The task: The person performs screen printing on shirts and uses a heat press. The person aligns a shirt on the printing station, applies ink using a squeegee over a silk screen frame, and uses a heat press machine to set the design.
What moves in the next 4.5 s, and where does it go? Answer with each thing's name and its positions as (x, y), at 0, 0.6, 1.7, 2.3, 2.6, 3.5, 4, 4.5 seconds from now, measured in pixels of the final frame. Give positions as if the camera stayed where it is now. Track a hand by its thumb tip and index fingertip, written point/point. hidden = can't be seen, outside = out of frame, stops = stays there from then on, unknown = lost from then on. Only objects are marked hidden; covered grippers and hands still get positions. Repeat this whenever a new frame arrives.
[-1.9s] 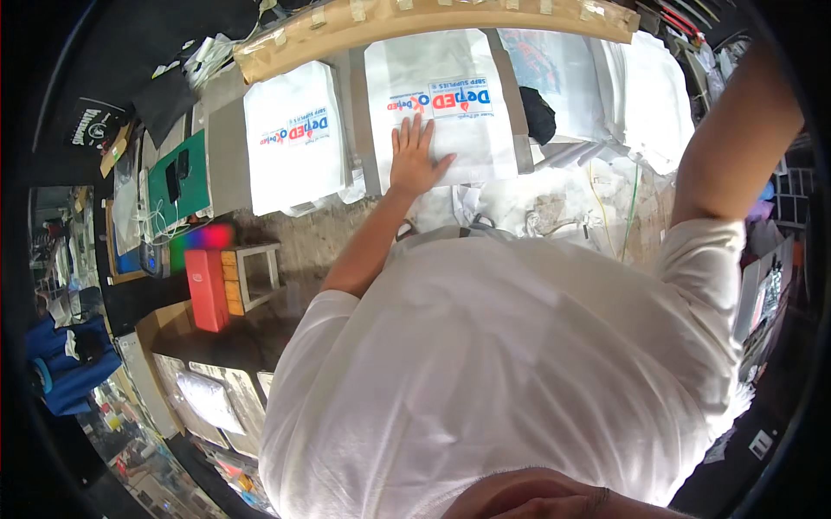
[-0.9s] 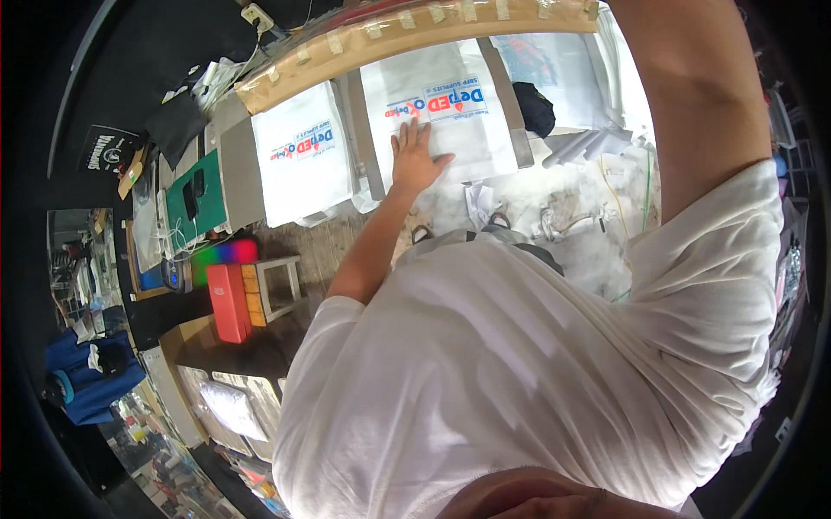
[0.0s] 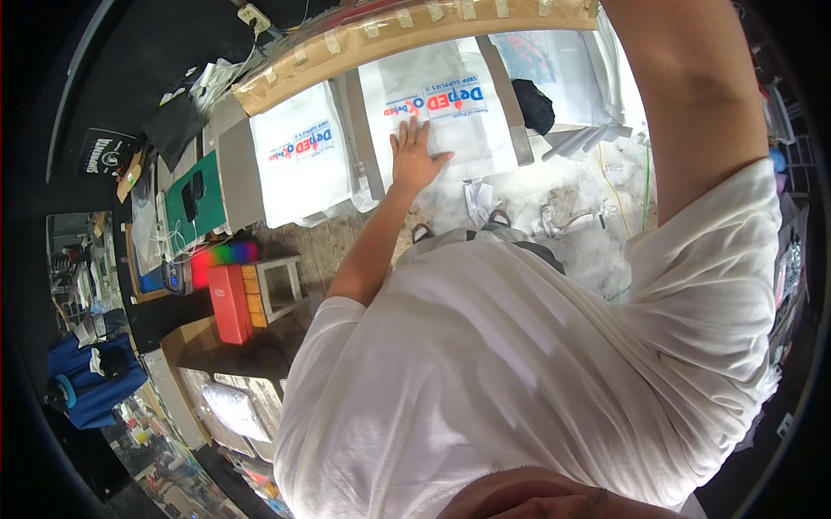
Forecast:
red heat press upper platen: (409, 18) (419, 65) (429, 82) stops
black cloth: (532, 106) (532, 106) (532, 106) (523, 96) (548, 88) (486, 86) (456, 95) (481, 123)
left hand: (451, 155)/(425, 123) (456, 265)/(483, 221) (464, 149)/(451, 118) (449, 140)/(438, 120) (446, 134)/(438, 115) (464, 125)/(443, 88) (420, 87)/(428, 96) (471, 146)/(471, 110)
right hand: (438, 102)/(459, 79) (414, 107)/(440, 89) (450, 158)/(443, 141) (520, 123)/(532, 96) (543, 114)/(551, 92) (498, 114)/(501, 74) (471, 133)/(484, 77) (502, 119)/(491, 104)

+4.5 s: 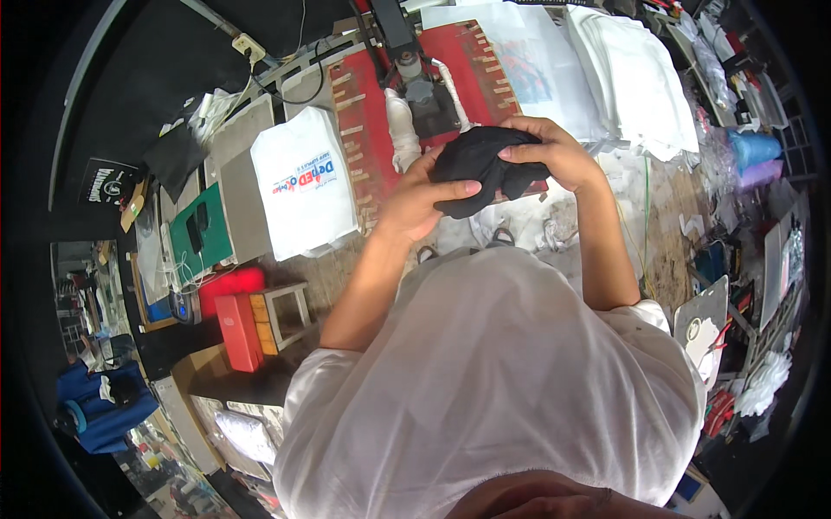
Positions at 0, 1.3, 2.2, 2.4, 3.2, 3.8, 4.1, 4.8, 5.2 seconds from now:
red heat press upper platen: (426, 110) (426, 110) (426, 110) (426, 110) (426, 110) (435, 105) (431, 90) (403, 61) (403, 61)
black cloth: (486, 166) (454, 124) (434, 183) (441, 173) (469, 264) (470, 260) (487, 255) (443, 174) (402, 168)
left hand: (476, 184)/(474, 144) (460, 151)/(438, 106) (422, 87)/(382, 90) (432, 84)/(415, 91) (438, 275)/(444, 259) (430, 59)/(406, 64) (434, 27)/(405, 25) (437, 276)/(455, 251) (453, 248)/(453, 211)
right hand: (505, 154)/(493, 138) (444, 134)/(457, 95) (434, 196)/(433, 165) (435, 186)/(438, 158) (492, 278)/(459, 255) (476, 265)/(464, 246) (491, 262)/(484, 242) (458, 185)/(440, 169) (404, 167)/(404, 153)

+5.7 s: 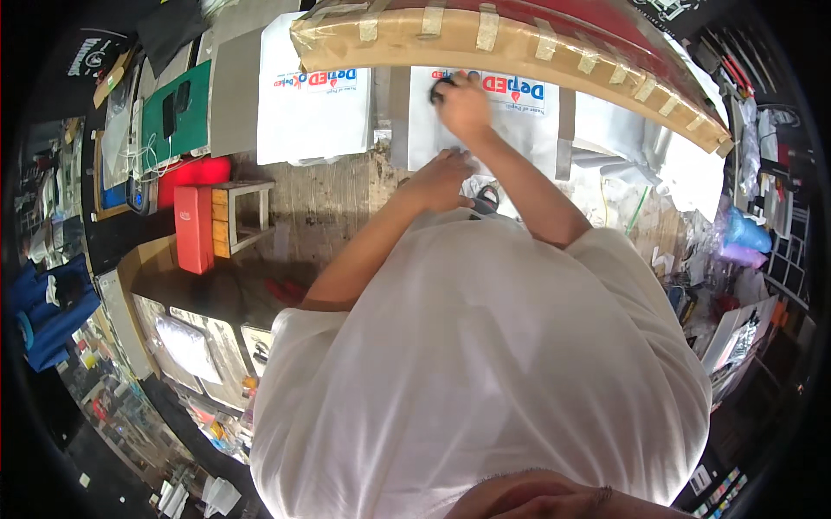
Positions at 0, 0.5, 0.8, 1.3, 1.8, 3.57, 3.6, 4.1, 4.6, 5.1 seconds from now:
black cloth: (443, 91) (436, 65) (443, 88) (438, 87) (450, 93) (447, 79) (449, 76) (567, 71) (570, 201) (593, 119)
clear logo transfer film: (493, 88) (493, 88) (493, 88) (493, 88) (493, 88) (487, 82) (489, 82) (470, 80) hidden hidden
left hand: (467, 207)/(473, 169) (472, 207)/(474, 168) (475, 204)/(475, 166) (474, 202)/(475, 166) (468, 196)/(468, 163) (443, 119)/(431, 97) (439, 119)/(427, 95) (432, 117)/(416, 98) (420, 154)/(393, 143) (416, 151)/(397, 137)
right hand: (446, 100)/(445, 93) (435, 73)/(436, 65) (443, 93)/(442, 83) (448, 81)/(448, 80) (464, 96)/(461, 91) (450, 94)/(449, 75) (450, 92)/(450, 73) (558, 74)/(568, 67) (570, 196)/(565, 189) (635, 127)/(647, 128)

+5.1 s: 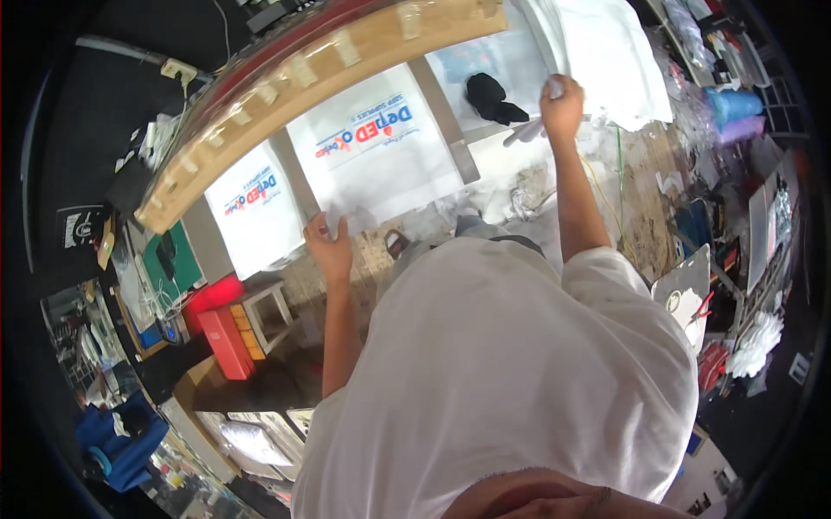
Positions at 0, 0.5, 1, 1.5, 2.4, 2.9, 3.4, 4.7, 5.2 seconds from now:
white fabric bag: (613, 58) (621, 57) (621, 53) (533, 164) (362, 145) (360, 145) (359, 151) (366, 150) (360, 156)
left hand: (344, 218)/(323, 214) (379, 195)/(367, 182) (413, 192)/(413, 186) (489, 158)/(502, 168) (320, 158)/(312, 168) (324, 154)/(311, 163) (344, 210)/(328, 212) (334, 198)/(327, 204) (333, 201)/(327, 208)
right hand: (541, 83)/(555, 76) (591, 89)/(595, 89) (610, 92)/(607, 85) (528, 214)/(525, 201) (447, 140)/(458, 131) (452, 146)/(464, 139) (453, 145)/(464, 138) (449, 157)/(468, 152) (385, 131)/(393, 97)

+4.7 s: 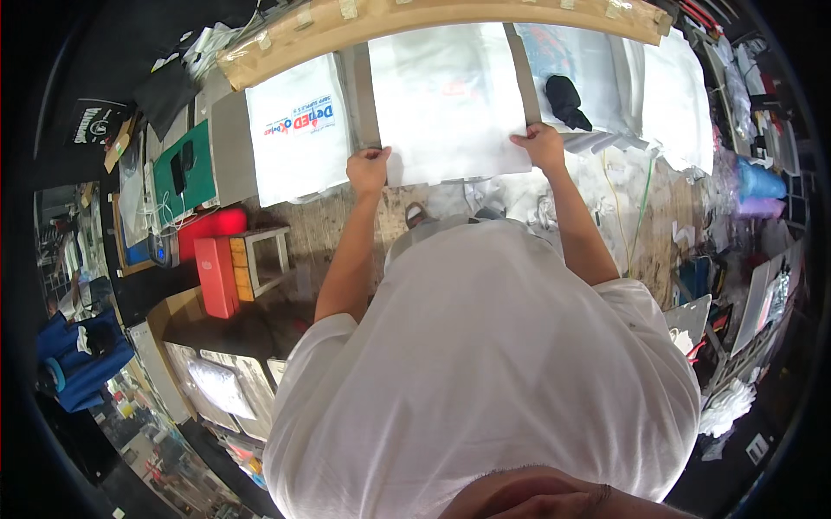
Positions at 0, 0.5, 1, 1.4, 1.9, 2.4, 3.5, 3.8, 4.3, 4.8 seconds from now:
clear logo transfer film: hidden hidden hidden (534, 38) (496, 58) (441, 93) (446, 88) stops
left hand: (387, 149)/(377, 154) (385, 151)/(376, 157) (471, 114)/(464, 80) (475, 116)/(467, 79) (489, 106)/(475, 70) (465, 126)/(458, 115) (421, 114)/(401, 97) (466, 145)/(445, 108) (464, 144)/(440, 107) unknown
right hand: (510, 139)/(528, 139) (458, 96)/(473, 68) (471, 89)/(474, 70) (547, 55)/(566, 54) (550, 45)/(552, 39) (496, 94)/(489, 86) (503, 93)/(501, 87) (502, 92)/(501, 88) (471, 137)/(498, 104) (472, 136)/(500, 104)

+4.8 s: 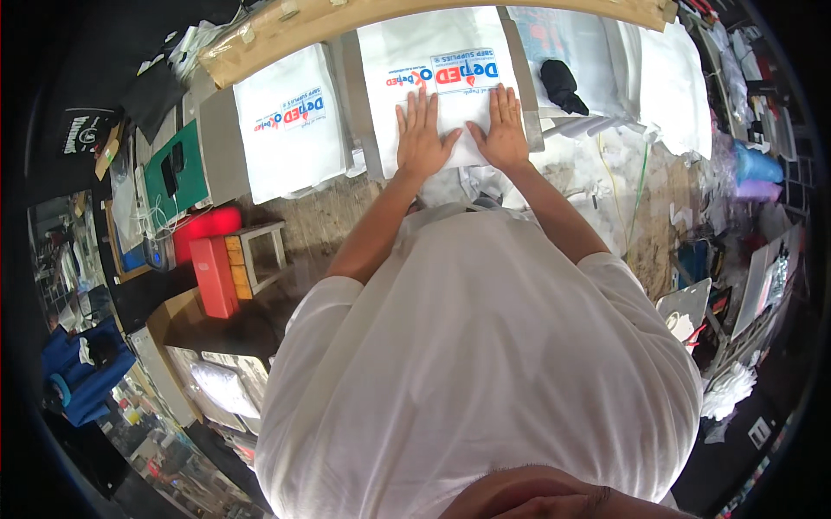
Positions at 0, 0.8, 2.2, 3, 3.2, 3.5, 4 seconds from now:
red heat press upper platen: (377, 8) (377, 8) (377, 8) (377, 8) (377, 8) outside outside
right hand: (469, 123)/(498, 90) (470, 121)/(496, 89) outside (418, 1)/outside (424, 0)/outside outside outside

